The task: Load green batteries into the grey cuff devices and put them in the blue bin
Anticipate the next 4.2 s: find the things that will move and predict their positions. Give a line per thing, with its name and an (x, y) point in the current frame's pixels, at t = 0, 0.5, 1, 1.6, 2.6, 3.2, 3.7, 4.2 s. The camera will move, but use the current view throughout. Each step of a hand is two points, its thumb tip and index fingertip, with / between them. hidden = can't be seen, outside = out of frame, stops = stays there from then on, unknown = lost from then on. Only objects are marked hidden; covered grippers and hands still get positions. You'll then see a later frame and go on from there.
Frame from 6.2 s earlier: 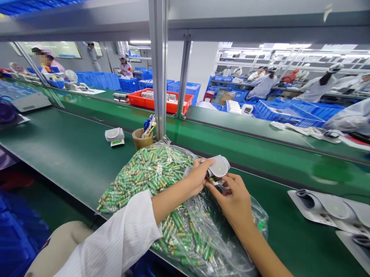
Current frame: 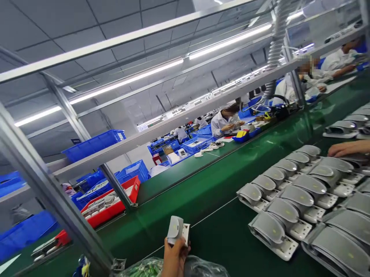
grey cuff device: (177, 230) (179, 240) (176, 257) (180, 257) (182, 255) stops
green battery: hidden (191, 241) hidden hidden (195, 276) (191, 261) (189, 269) (188, 269)
left hand: (184, 232)/(174, 232) (179, 248)/(173, 234) (170, 246)/(176, 246) (173, 245)/(178, 245) (173, 245)/(181, 244) (171, 239)/(178, 242) (172, 242)/(179, 244) (173, 242)/(179, 244)

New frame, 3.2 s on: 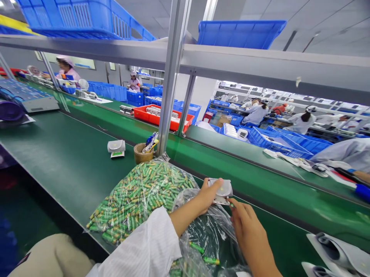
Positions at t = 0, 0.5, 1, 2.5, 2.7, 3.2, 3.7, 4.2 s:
grey cuff device: (221, 190) (223, 191) (224, 191) (222, 190) (221, 188) (233, 192) (236, 192) (233, 191)
green battery: (229, 202) (224, 204) (224, 203) (221, 199) (221, 199) hidden hidden hidden
green battery: hidden hidden hidden (216, 218) (219, 208) (228, 202) (231, 202) hidden
left hand: (224, 178)/(217, 181) (228, 181)/(219, 184) (228, 182)/(219, 184) (221, 176)/(217, 181) (221, 176)/(215, 181) (229, 198)/(225, 182) (233, 202)/(229, 181) (226, 195)/(227, 178)
right hand: (231, 211)/(226, 200) (229, 210)/(226, 201) (228, 210)/(226, 203) (216, 220)/(209, 216) (224, 212)/(219, 205) (234, 208)/(234, 202) (236, 206)/(236, 205) (244, 202)/(243, 200)

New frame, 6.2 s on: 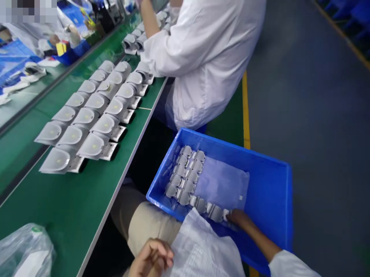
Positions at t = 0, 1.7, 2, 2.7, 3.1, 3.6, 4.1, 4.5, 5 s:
grey cuff device: (228, 217) (193, 209) (196, 202) (194, 200) (180, 199) stops
right hand: (225, 211)/(230, 212) (196, 215)/(191, 203) (195, 207)/(193, 201) (196, 206)/(194, 199) (185, 194)/(184, 192) (169, 191)/(173, 192) unknown

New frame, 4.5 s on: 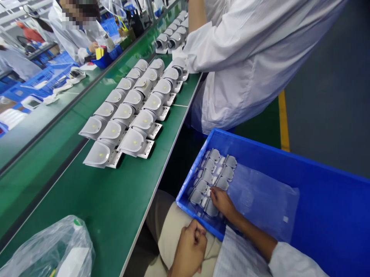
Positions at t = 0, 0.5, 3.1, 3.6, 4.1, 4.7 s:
grey cuff device: (101, 154) (101, 154) (101, 154) (101, 154) (107, 167) (21, 227)
pair of green batteries: hidden hidden outside hidden hidden (5, 218)
right hand: (209, 192)/(208, 192) (199, 188)/(203, 187) outside outside (11, 58)/outside outside/(16, 216)

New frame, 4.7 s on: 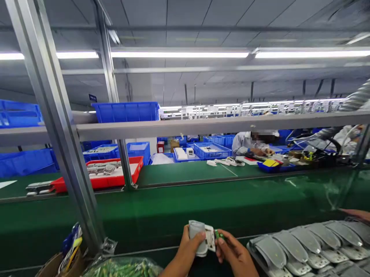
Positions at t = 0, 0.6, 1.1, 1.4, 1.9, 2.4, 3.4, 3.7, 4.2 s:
grey cuff device: (200, 238) (203, 236) (207, 242) (208, 243) (209, 244) (210, 247) (211, 238) (212, 237) (209, 234)
pair of green batteries: (219, 235) (228, 242) hidden hidden hidden hidden (224, 255) (226, 255) (218, 248)
left hand: (202, 230)/(199, 228) (210, 238)/(200, 226) (215, 243)/(199, 223) (216, 245)/(203, 227) (216, 246)/(203, 227) (220, 252)/(207, 231) (201, 225)/(202, 225) (204, 224)/(200, 228) (203, 229)/(205, 228)
right hand: (217, 234)/(210, 231) (227, 239)/(225, 236) (222, 243)/(220, 241) (221, 245)/(218, 242) (222, 244)/(220, 243) (222, 252)/(224, 262) (215, 260)/(218, 251) (218, 260)/(218, 250) (217, 255)/(213, 244)

